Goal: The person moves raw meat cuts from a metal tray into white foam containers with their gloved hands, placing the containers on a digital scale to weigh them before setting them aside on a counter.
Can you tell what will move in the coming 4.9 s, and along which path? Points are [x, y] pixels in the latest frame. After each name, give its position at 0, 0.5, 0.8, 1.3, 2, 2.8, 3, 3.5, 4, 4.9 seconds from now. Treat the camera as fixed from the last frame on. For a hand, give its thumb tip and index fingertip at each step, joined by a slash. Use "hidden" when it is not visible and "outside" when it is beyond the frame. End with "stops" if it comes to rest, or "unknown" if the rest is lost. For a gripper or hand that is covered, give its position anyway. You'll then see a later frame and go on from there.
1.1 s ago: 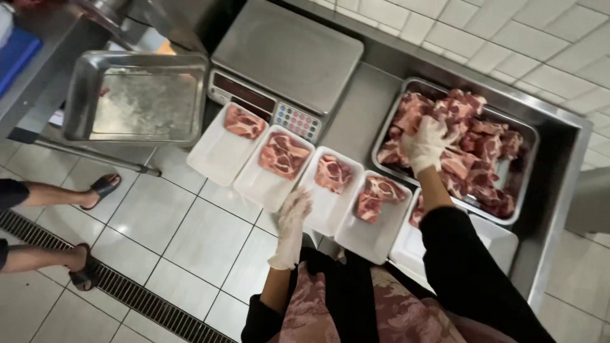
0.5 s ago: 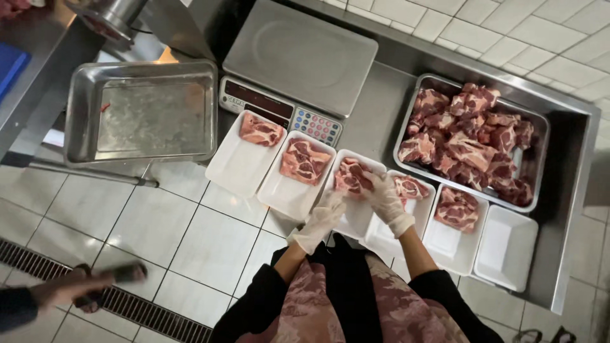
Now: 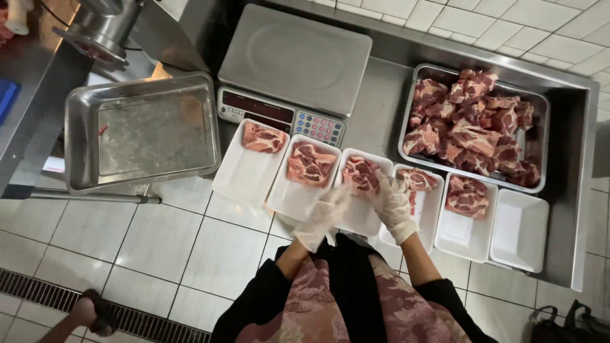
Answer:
raw meat cut with pale fat: [263, 138] [263, 138] [267, 140] [283, 144] [479, 218] [479, 222] [471, 219] [467, 209] [467, 208] [470, 215]
left hand: [347, 196]/[349, 181] [256, 144]/[240, 129] [269, 136]/[254, 136] [290, 142]/[285, 134] [415, 228]/[412, 209] [405, 207]/[412, 184] [410, 203]/[411, 184] [411, 205]/[430, 169] [343, 190]/[341, 170] [413, 203]/[431, 176]
right hand: [367, 193]/[375, 172] [323, 204]/[321, 190] [322, 207]/[322, 191] [323, 189]/[325, 174] [500, 214]/[491, 211] [492, 201]/[492, 192] [461, 214]/[457, 203] [465, 230]/[478, 198] [462, 225]/[479, 207] [463, 220]/[492, 223]

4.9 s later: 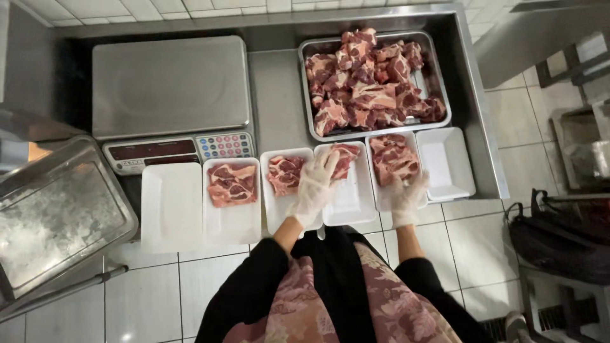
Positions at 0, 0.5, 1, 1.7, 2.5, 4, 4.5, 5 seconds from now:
white foam container: [173, 207] [173, 207] [165, 209] [230, 164] [464, 27] [414, 49] stops
left hand: [335, 182]/[337, 152] [219, 206]/[200, 192] [172, 232]/[143, 237] [231, 217]/[198, 217] [252, 201]/[228, 191] [297, 197]/[264, 171] [294, 202]/[265, 174] [287, 185]/[246, 168]
right hand: [392, 174]/[416, 166] [305, 185]/[302, 175] [256, 228]/[252, 216] [256, 218]/[270, 177] [482, 67]/[471, 65] [411, 142]/[407, 132] [385, 182]/[387, 173] [369, 177]/[368, 178]

